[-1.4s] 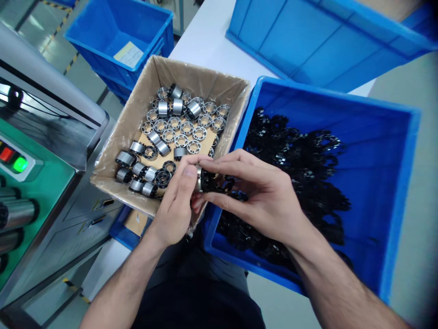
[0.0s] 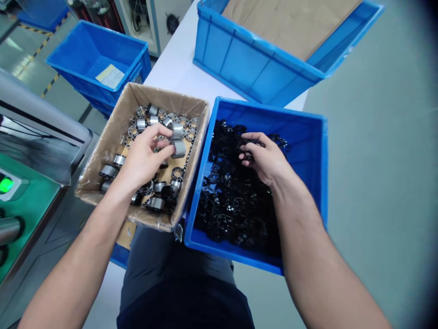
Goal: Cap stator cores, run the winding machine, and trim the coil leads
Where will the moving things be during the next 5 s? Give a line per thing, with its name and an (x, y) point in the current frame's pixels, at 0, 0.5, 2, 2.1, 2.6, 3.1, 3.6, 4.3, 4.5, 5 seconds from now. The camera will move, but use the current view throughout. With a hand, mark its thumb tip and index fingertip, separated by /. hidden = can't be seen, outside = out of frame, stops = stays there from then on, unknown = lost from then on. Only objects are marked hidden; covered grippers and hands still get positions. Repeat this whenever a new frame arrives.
silver stator core: (178, 149) (170, 183) (174, 186) (171, 180) (153, 181) (171, 182) (160, 180) (160, 169) (167, 176) (172, 180)
black plastic end cap: (249, 154) (198, 174) (183, 187) (185, 186) (183, 180) (177, 179) hidden hidden hidden hidden
black plastic end cap: hidden (221, 177) (198, 183) (201, 178) (202, 178) (199, 182) (197, 177) (194, 168) (188, 173) (179, 179)
left hand: (175, 149)/(175, 140) (176, 169)/(179, 172) (171, 174)/(186, 171) (169, 171)/(184, 174) (157, 157)/(165, 162) (160, 167)/(175, 173) (170, 170)/(171, 172) (170, 168)/(164, 155) (163, 150)/(180, 169) (165, 166)/(179, 169)
right hand: (238, 145)/(241, 139) (194, 182)/(202, 169) (174, 201)/(183, 184) (176, 202)/(192, 182) (177, 206)/(189, 174) (178, 193)/(177, 178) (178, 187)/(180, 168) (194, 176)/(186, 166) (186, 191)/(180, 162) (176, 197)/(180, 172)

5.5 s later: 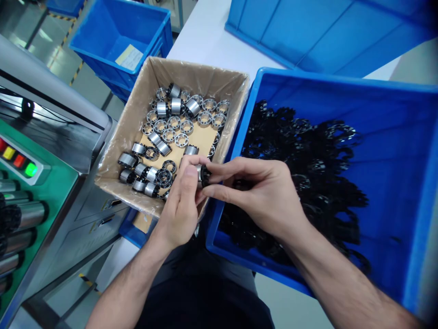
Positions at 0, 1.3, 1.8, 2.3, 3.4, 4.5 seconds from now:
silver stator core: (200, 175) (186, 164) (194, 163) (194, 172) (197, 178) (188, 166)
left hand: (194, 160)/(211, 167) (184, 136)/(195, 158) (185, 139)/(204, 161) (189, 147)/(207, 169) (194, 169)/(206, 159) (206, 166)/(200, 154)
right hand: (192, 198)/(205, 178) (258, 197)/(261, 196) (227, 301)/(214, 306) (188, 250)/(187, 241) (210, 173)/(202, 174) (255, 146)/(254, 122)

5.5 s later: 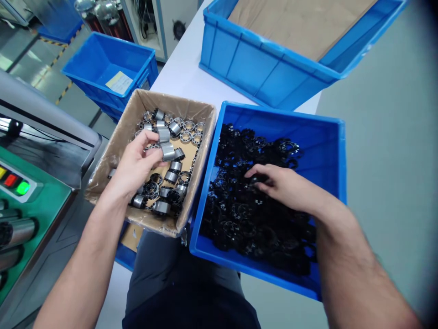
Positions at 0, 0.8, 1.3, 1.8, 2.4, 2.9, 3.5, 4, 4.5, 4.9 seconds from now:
silver stator core: (168, 152) (181, 184) (178, 180) (181, 183) (184, 186) (174, 190) (175, 186) (188, 187) stops
black plastic end caps: (259, 178) (219, 183) (208, 184) (199, 191) (205, 194) (227, 183) (200, 187) (196, 187) (194, 190) hidden
left hand: (168, 154)/(164, 143) (190, 176)/(192, 178) (173, 166)/(189, 169) (176, 171)/(187, 170) (180, 174)/(195, 174) (168, 165)/(182, 182) (169, 162)/(181, 171) (184, 176)/(198, 180) (179, 173)/(203, 184) (188, 181)/(203, 184)
right hand: (260, 185)/(245, 179) (208, 184)/(202, 178) (196, 187)/(202, 177) (188, 196)/(191, 182) (185, 207)/(193, 184) (200, 175)/(199, 175) (200, 195)/(215, 191) (187, 206)/(198, 183) (187, 212)/(200, 192) (183, 208)/(192, 194)

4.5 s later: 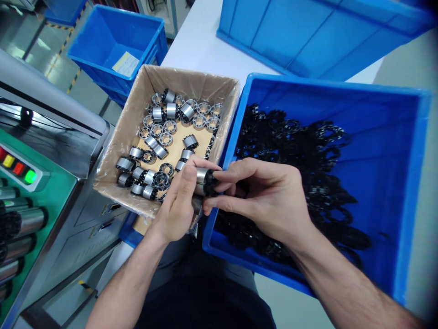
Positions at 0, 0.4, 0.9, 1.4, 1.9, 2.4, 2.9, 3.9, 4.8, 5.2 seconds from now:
silver stator core: hidden hidden hidden (190, 168) (193, 177) (204, 183) (205, 182) (204, 176) (186, 161) hidden
black plastic end caps: hidden hidden (264, 163) (279, 151) (255, 160) (226, 186) (226, 184) (231, 177) hidden hidden
black plastic end caps: hidden hidden hidden hidden hidden hidden hidden hidden (251, 169) (263, 163)
left hand: (192, 162)/(221, 176) (204, 172)/(221, 175) (185, 155)/(170, 133) (204, 161)/(193, 157) (193, 149)/(206, 176) (200, 159)/(215, 158) (203, 164)/(219, 167) (201, 158)/(216, 166) (166, 137)/(169, 133) (166, 136)/(170, 132)
right hand: (202, 209)/(219, 185) (197, 204)/(209, 188) (257, 168)/(257, 159) (268, 153)/(266, 146) (250, 163)/(241, 150) (220, 187)/(213, 178) (215, 189)/(216, 178) (216, 176)/(219, 164) (243, 179)/(240, 170) (257, 168)/(246, 167)

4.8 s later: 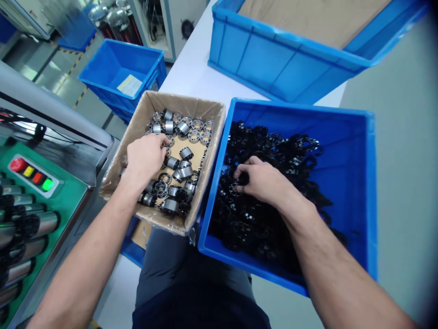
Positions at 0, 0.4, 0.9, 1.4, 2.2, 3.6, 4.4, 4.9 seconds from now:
silver stator core: hidden (168, 144) (189, 188) (194, 196) (195, 189) (191, 183) (188, 181) (179, 176)
black plastic end caps: (243, 177) (252, 172) (245, 168) (224, 182) (215, 195) (226, 183) (248, 178) hidden
left hand: (166, 149)/(169, 146) (165, 149)/(169, 145) (198, 160)/(194, 168) (220, 194)/(207, 193) (187, 172)/(203, 175) (189, 170)/(201, 173) (200, 179)/(197, 172) (188, 182)/(182, 162)
right hand: (236, 187)/(233, 179) (248, 177)/(238, 176) (234, 163)/(239, 162) (215, 179)/(212, 174) (203, 205)/(202, 183) (208, 176)/(214, 173) (227, 167)/(224, 170) (236, 180)/(233, 174)

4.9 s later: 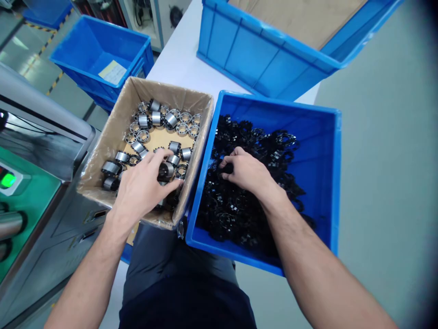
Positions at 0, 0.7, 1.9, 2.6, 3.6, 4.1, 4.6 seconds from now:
silver stator core: hidden (177, 177) (186, 183) (179, 174) (175, 175) hidden hidden
black plastic end caps: (227, 167) (214, 167) (200, 182) (194, 171) hidden hidden hidden
left hand: (174, 176)/(169, 156) (171, 153)/(186, 176) (177, 164)/(199, 163) (172, 158)/(186, 166) (183, 173)/(183, 168) (148, 132)/(148, 116) (143, 135)/(146, 131)
right hand: (222, 174)/(219, 168) (209, 167)/(201, 157) (201, 176)/(197, 174) (186, 202)/(201, 169) (200, 173)/(201, 164) (215, 184)/(216, 171) (227, 192)/(220, 179)

